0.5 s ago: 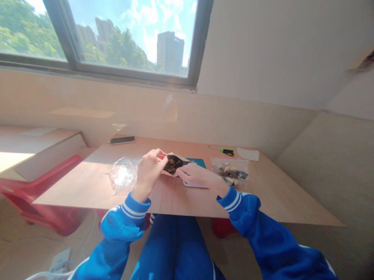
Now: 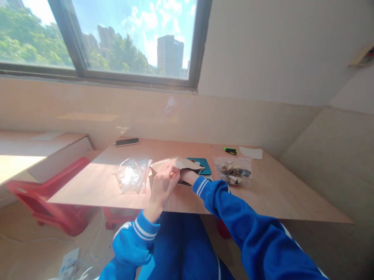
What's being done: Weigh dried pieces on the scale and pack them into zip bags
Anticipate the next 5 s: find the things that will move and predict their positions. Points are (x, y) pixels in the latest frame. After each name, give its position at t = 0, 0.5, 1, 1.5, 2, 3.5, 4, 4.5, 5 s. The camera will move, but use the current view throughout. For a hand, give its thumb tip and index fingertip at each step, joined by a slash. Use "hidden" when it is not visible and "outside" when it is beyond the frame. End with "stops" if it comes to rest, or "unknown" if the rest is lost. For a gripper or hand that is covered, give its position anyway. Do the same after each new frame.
kraft paper pouch with red label: (172, 168) (172, 167) (170, 163) (171, 157) (172, 158) (169, 166) stops
left hand: (178, 172)/(180, 174) (175, 164)/(175, 164) (163, 171)/(165, 160) (161, 160)/(161, 158) (160, 162)/(161, 160) (162, 177)/(169, 168) (163, 174)/(168, 166) (162, 176)/(168, 167) (163, 168)/(165, 163)

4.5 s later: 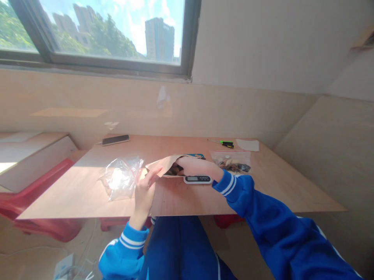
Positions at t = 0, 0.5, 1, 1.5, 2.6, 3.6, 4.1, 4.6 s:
kraft paper pouch with red label: (164, 166) (165, 165) (163, 153) (157, 147) stops
dark curled dried peel piece: hidden hidden (150, 209) (150, 209) (149, 209) (191, 160) (190, 162) hidden
dark pointed dried peel piece: hidden hidden (185, 212) (185, 212) (185, 213) (204, 162) hidden hidden
left hand: (155, 178)/(162, 168) (156, 170)/(158, 164) (149, 150)/(149, 148) (148, 146)/(147, 145) (156, 210)/(155, 202) (189, 163)/(188, 164) (190, 160)/(189, 159) (158, 153)/(151, 148)
right hand: (180, 171)/(170, 171) (190, 154)/(181, 145) (196, 156)/(191, 155) (190, 158)/(186, 157) (183, 215)/(176, 207) (208, 161)/(208, 160) (223, 181)/(220, 178) (234, 197)/(230, 194)

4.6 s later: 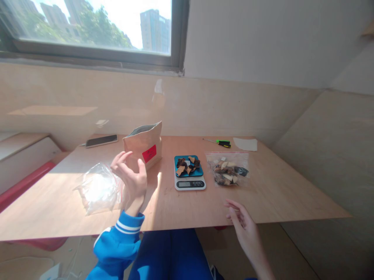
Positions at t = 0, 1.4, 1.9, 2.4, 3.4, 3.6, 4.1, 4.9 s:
kraft paper pouch with red label: (144, 148) (151, 167) (151, 168) (147, 164) (142, 151) stops
clear zip bag: hidden hidden hidden hidden hidden hidden (104, 184) (165, 195)
left hand: (141, 159)/(133, 153) (144, 181)/(150, 171) (145, 179)/(151, 169) (144, 174)/(146, 166) (138, 155)/(134, 151) (134, 161)/(130, 154) (110, 185)/(111, 185) (165, 213)/(168, 203)

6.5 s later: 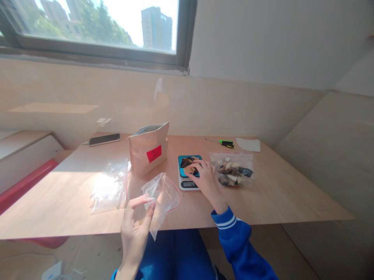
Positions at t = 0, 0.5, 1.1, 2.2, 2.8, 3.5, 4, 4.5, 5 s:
clear zip bag: (161, 199) (160, 197) (155, 180) (160, 184) (158, 185) (157, 185) (153, 187) (151, 190) (153, 191)
tan dried peel piece: (189, 170) (214, 198) (214, 198) (214, 198) (214, 198) (214, 198) (212, 196) (191, 169) (191, 167)
dark angular dried peel piece: hidden hidden hidden hidden (192, 169) (221, 187) hidden hidden hidden
left hand: (153, 206)/(148, 202) (155, 201)/(141, 190) (156, 186)/(152, 177) (158, 186)/(152, 177) (156, 188)/(149, 178) (155, 190)/(148, 180) (150, 191)/(143, 181) (146, 191)/(140, 181) (148, 195)/(141, 184)
right hand: (188, 172)/(190, 169) (216, 200)/(215, 196) (214, 199)/(209, 197) (192, 169)/(188, 168) (195, 175)/(193, 169) (230, 189)/(223, 187) (211, 199)/(208, 197) (193, 173)/(187, 168) (223, 198)/(216, 194)

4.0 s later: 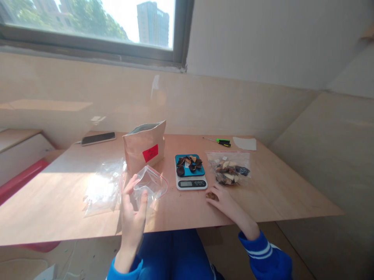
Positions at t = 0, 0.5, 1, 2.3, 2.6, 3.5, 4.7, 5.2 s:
clear zip bag: (150, 187) (147, 191) (149, 192) (144, 193) (146, 193) (146, 194) (140, 194) (146, 196)
tan dried peel piece: (209, 195) (188, 168) stops
small dark dried peel piece: hidden hidden hidden (179, 155) (189, 147) (177, 150) hidden hidden
left hand: (146, 192)/(139, 182) (142, 192)/(135, 181) (144, 196)/(137, 185) (137, 198)/(131, 187) (139, 197)/(133, 187) (140, 198)/(133, 188) (133, 197)/(124, 187) (140, 200)/(130, 188)
right hand: (208, 198)/(205, 196) (190, 172)/(184, 167) (220, 197)/(213, 193) (180, 153)/(180, 155) (193, 145)/(192, 145) (213, 181)/(207, 178) (190, 158)/(186, 155) (257, 238)/(253, 234)

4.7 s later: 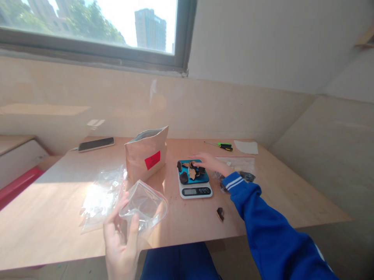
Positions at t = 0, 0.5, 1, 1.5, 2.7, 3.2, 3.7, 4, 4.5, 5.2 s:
clear zip bag: (144, 208) (151, 210) (154, 205) (147, 206) (167, 193) (173, 192) stops
dark angular dried peel piece: (220, 213) (220, 213) (220, 213) (228, 214) (222, 214) (222, 214) (222, 214) (222, 214) (222, 214) hidden
handful of dried peel pieces: hidden hidden hidden (203, 171) (199, 171) (203, 160) (170, 186) (173, 194) stops
small bunch of dried peel pieces: hidden hidden hidden hidden (190, 167) (190, 167) (191, 167) (192, 167) (198, 162) (175, 187)
left hand: (136, 213)/(126, 201) (144, 216)/(133, 201) (148, 211)/(136, 198) (147, 211)/(133, 202) (162, 195)/(153, 189) (167, 193)/(157, 184) (172, 192)/(162, 181) (162, 192)/(154, 185) (162, 193)/(154, 187) (164, 191)/(156, 182)
right hand: (193, 164)/(189, 161) (268, 251)/(263, 245) (241, 242)/(233, 241) (229, 223)/(220, 219) (196, 175)/(194, 165) (198, 162)/(200, 153) (183, 180)/(177, 163) (188, 169)/(185, 160) (194, 163)/(190, 158) (179, 167)/(176, 162)

